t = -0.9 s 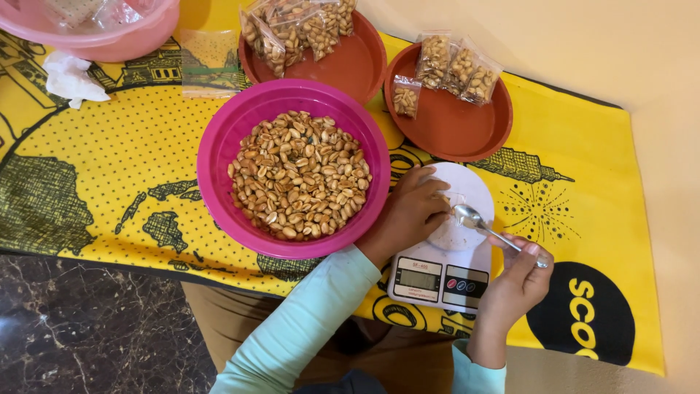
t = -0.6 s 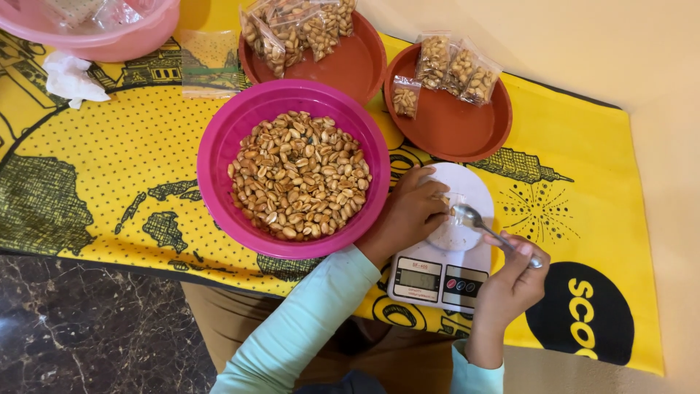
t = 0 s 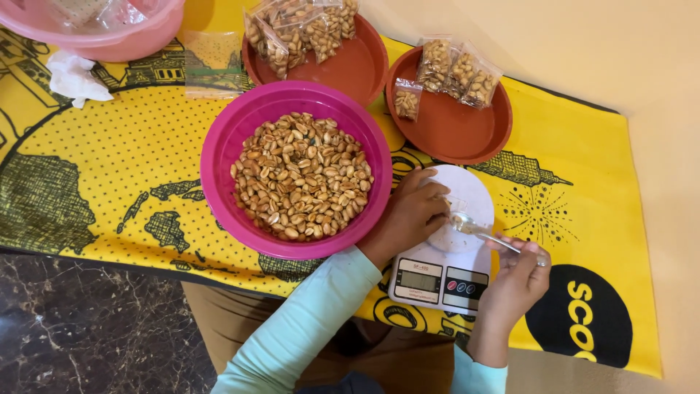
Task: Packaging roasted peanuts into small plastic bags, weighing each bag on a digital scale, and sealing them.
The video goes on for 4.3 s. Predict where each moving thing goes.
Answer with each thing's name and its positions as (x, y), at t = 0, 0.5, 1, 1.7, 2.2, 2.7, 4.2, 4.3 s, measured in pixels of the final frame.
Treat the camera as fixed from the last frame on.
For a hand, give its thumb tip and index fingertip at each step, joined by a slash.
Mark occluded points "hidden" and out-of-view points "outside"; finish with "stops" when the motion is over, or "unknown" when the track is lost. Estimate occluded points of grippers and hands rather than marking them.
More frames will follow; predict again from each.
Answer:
metal spoon: (498, 240) (522, 245) (540, 255) (322, 231) stops
small clear zip bag of peanuts: (452, 217) (452, 211) (452, 210) (449, 209) (454, 198) (478, 200) (476, 183) (476, 184)
left hand: (447, 217)/(447, 216) (449, 208)/(453, 198) (446, 203)/(448, 193) (446, 211)/(456, 189) (448, 206)/(463, 182) (481, 211)/(476, 190) (475, 179)/(471, 161) (474, 178)/(471, 158)
right hand: (534, 246)/(518, 246) (559, 257)/(542, 257) (586, 272)/(567, 269) (327, 269)/(318, 247) (481, 215)/(500, 195) (486, 194)/(487, 184) (479, 185)/(480, 176) (479, 186)/(480, 176)

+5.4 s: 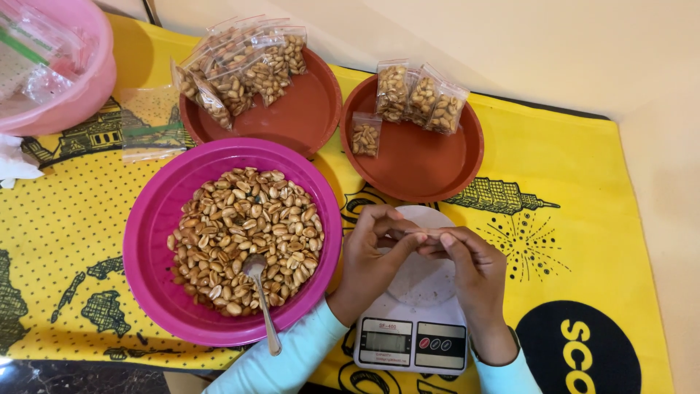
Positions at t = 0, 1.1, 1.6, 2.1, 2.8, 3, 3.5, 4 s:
small clear zip bag of peanuts: (431, 241) (433, 247) (436, 245) (430, 227) (430, 231) (426, 227) (430, 233) (420, 218)
left hand: (421, 235)/(400, 220) (427, 239)/(397, 214) (420, 232)/(392, 201) (427, 246)/(413, 197) (432, 253)/(419, 209) (426, 249)/(413, 209) (431, 254)/(424, 218) (429, 248)/(417, 211)
right hand: (446, 235)/(427, 232) (449, 241)/(443, 240) (457, 234)/(452, 234) (434, 247)/(444, 217) (436, 249)/(446, 215) (428, 253)/(435, 228) (439, 250)/(446, 226) (439, 241)/(450, 209)

